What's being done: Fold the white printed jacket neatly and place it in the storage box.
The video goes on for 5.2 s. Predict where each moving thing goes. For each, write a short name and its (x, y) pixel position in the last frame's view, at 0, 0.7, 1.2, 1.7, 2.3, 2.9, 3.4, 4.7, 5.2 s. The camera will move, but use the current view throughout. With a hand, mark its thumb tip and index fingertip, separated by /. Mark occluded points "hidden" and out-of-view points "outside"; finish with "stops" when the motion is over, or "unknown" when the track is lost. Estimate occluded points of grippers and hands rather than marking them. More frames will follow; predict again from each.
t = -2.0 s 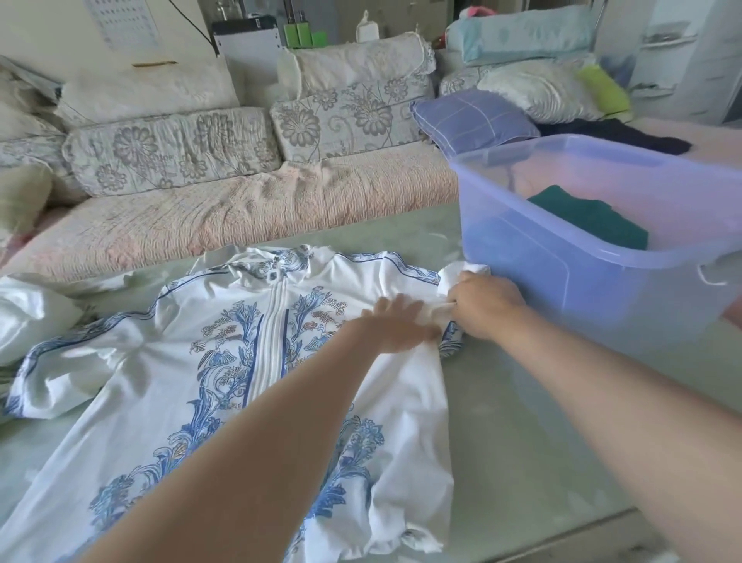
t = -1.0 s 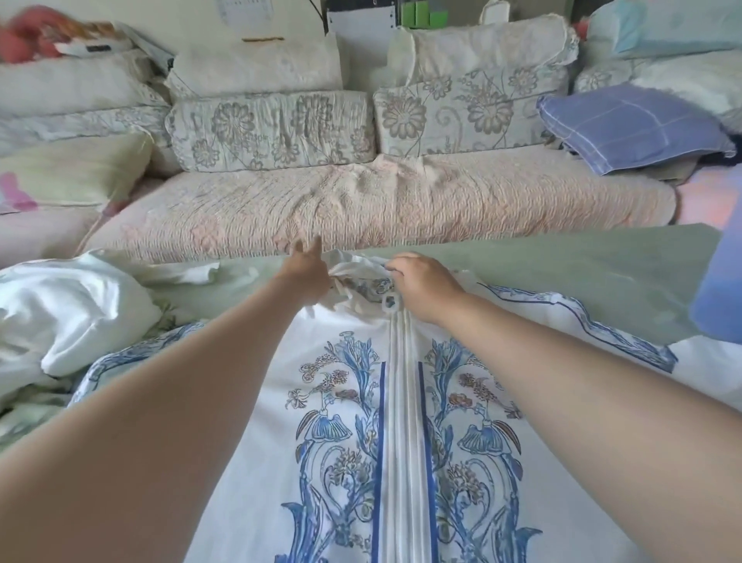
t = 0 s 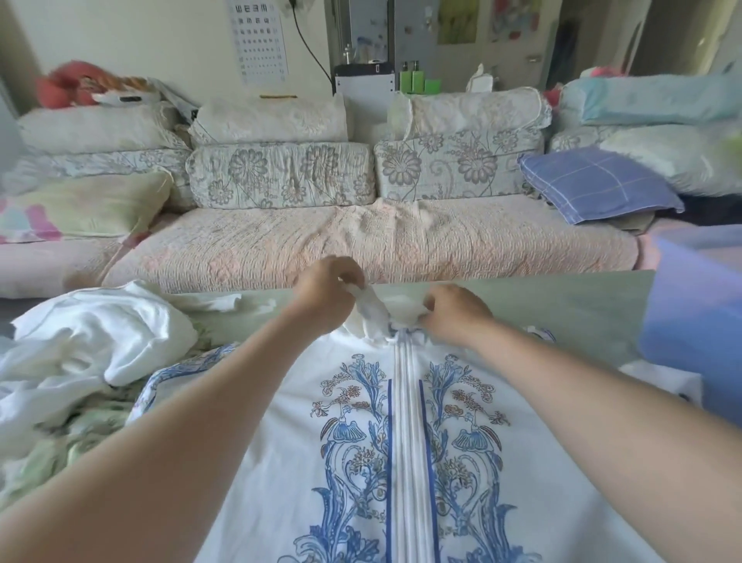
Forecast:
white jacket with blue floral print: (409, 435) (410, 477) (409, 477) (410, 484) (409, 490) (410, 491) (411, 474) (409, 517) (412, 517)
left hand: (338, 289)/(364, 288) (353, 381)/(364, 373) (353, 344)/(358, 345) (375, 423)/(382, 409) (339, 413)/(363, 424) (334, 336)/(327, 318) (312, 332)/(325, 306) (363, 480)/(374, 457) (339, 413)/(356, 406)
right hand: (424, 318)/(424, 313) (414, 390)/(397, 395) (413, 372)/(409, 373) (443, 395)/(423, 395) (479, 399)/(457, 410) (472, 336)/(467, 323) (470, 322)/(468, 298) (494, 406)/(491, 374) (431, 410)/(434, 405)

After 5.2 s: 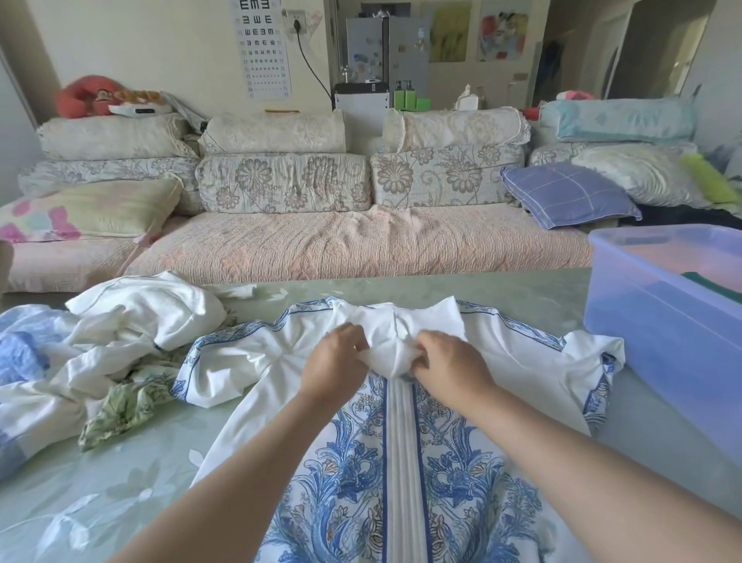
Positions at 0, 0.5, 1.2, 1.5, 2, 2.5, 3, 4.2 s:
white jacket with blue floral print: (402, 432) (403, 439) (379, 455) (372, 464) (395, 448) stops
left hand: (348, 361)/(361, 355) (346, 374)/(356, 354) (208, 387)/(191, 386) (173, 309)/(177, 326) (330, 340)/(339, 324) (356, 397)/(352, 362) (359, 398)/(350, 412) (397, 406)/(385, 364)
right hand: (417, 359)/(419, 355) (389, 369)/(380, 371) (268, 395)/(259, 362) (257, 405)/(259, 364) (345, 305)/(326, 330) (404, 344)/(410, 332) (412, 368)/(408, 369) (465, 399)/(483, 393)

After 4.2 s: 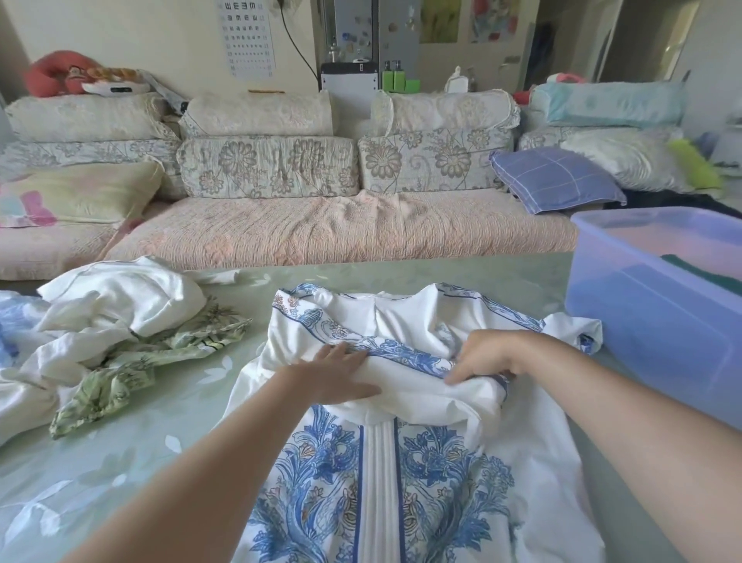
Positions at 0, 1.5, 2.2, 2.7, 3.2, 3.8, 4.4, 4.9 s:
white jacket with blue floral print: (380, 427) (388, 422) (385, 422) (380, 430) (379, 430) (378, 422) (379, 399) (404, 395)
left hand: (378, 388)/(368, 347) (274, 295)/(280, 293) (306, 337)/(300, 319) (219, 382)/(248, 361) (270, 374)/(277, 356) (369, 359)/(363, 342) (545, 374)/(548, 343) (594, 339)/(569, 277)
right hand: (445, 381)/(463, 375) (428, 317)/(429, 312) (341, 360)/(344, 334) (308, 384)/(309, 346) (313, 375)/(310, 353) (438, 383)/(436, 351) (566, 367)/(578, 370) (558, 288)/(568, 308)

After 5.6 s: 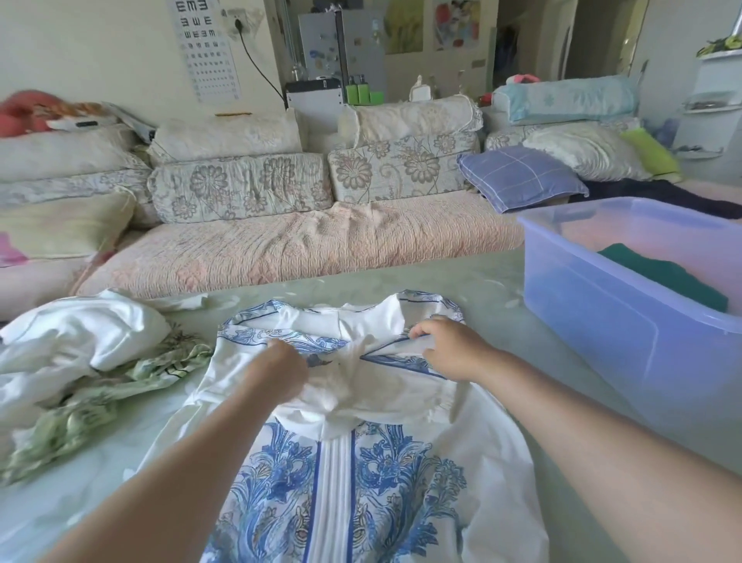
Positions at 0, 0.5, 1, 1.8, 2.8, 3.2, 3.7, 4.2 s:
left hand: (303, 369)/(295, 362) (310, 351)/(324, 349) (285, 334)/(270, 328) (268, 322)/(275, 330) (321, 343)/(308, 352) (235, 344)/(219, 347) (315, 353)/(321, 342) (269, 326)/(267, 331)
right hand: (430, 352)/(411, 339) (446, 351)/(427, 349) (435, 358)/(410, 327) (441, 352)/(421, 351) (388, 356)/(376, 360) (431, 358)/(404, 365) (425, 324)/(407, 310) (424, 305)/(416, 299)

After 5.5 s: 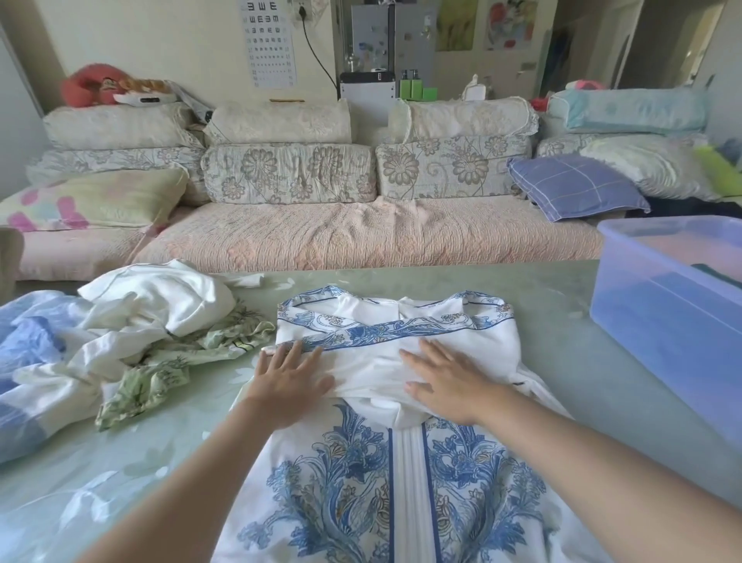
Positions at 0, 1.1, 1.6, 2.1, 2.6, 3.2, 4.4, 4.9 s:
white jacket with blue floral print: (406, 427) (405, 433) (403, 425) (403, 428) (406, 421) (408, 416) (420, 411) (412, 426)
left hand: (331, 372)/(320, 340) (255, 414)/(254, 421) (286, 359)/(281, 364) (371, 338)/(374, 335) (354, 350)/(370, 345) (357, 295)/(367, 282) (409, 349)/(392, 316) (370, 382)/(358, 368)
right hand: (405, 380)/(402, 344) (296, 430)/(309, 379) (330, 385)/(311, 370) (384, 320)/(372, 309) (410, 351)/(416, 327) (373, 307)/(378, 306) (417, 331)/(421, 313) (392, 389)/(384, 389)

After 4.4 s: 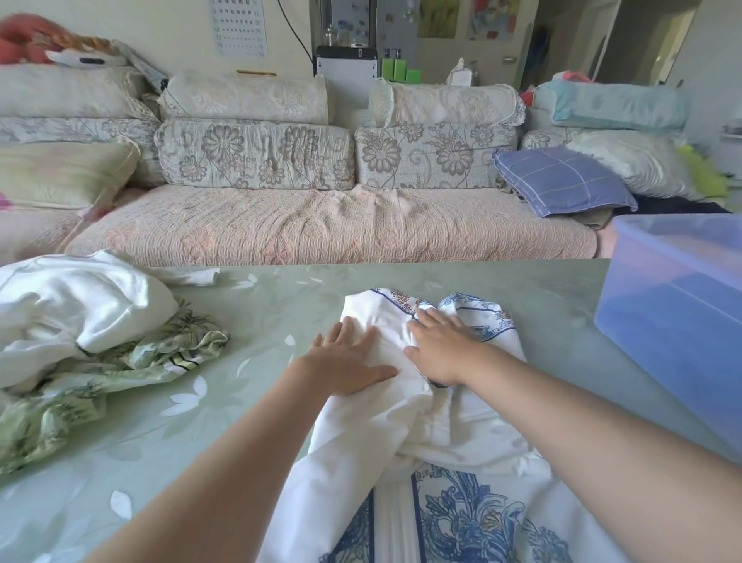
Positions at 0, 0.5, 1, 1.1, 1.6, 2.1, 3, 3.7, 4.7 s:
white jacket with blue floral print: (406, 441) (399, 476) (411, 531) (416, 551) (455, 519) (463, 533) (441, 518) (481, 535) (458, 478)
left hand: (394, 367)/(374, 324) (346, 416)/(330, 395) (295, 544)/(283, 520) outside/(326, 548) outside outside (436, 477)/(427, 410) outside (456, 398)/(453, 369)
right hand: (404, 343)/(407, 320) (375, 430)/(364, 426) (404, 488)/(380, 510) (424, 491)/(416, 514) outside/(393, 517) outside/(399, 548) (438, 479)/(411, 452) outside (539, 396)/(559, 403)

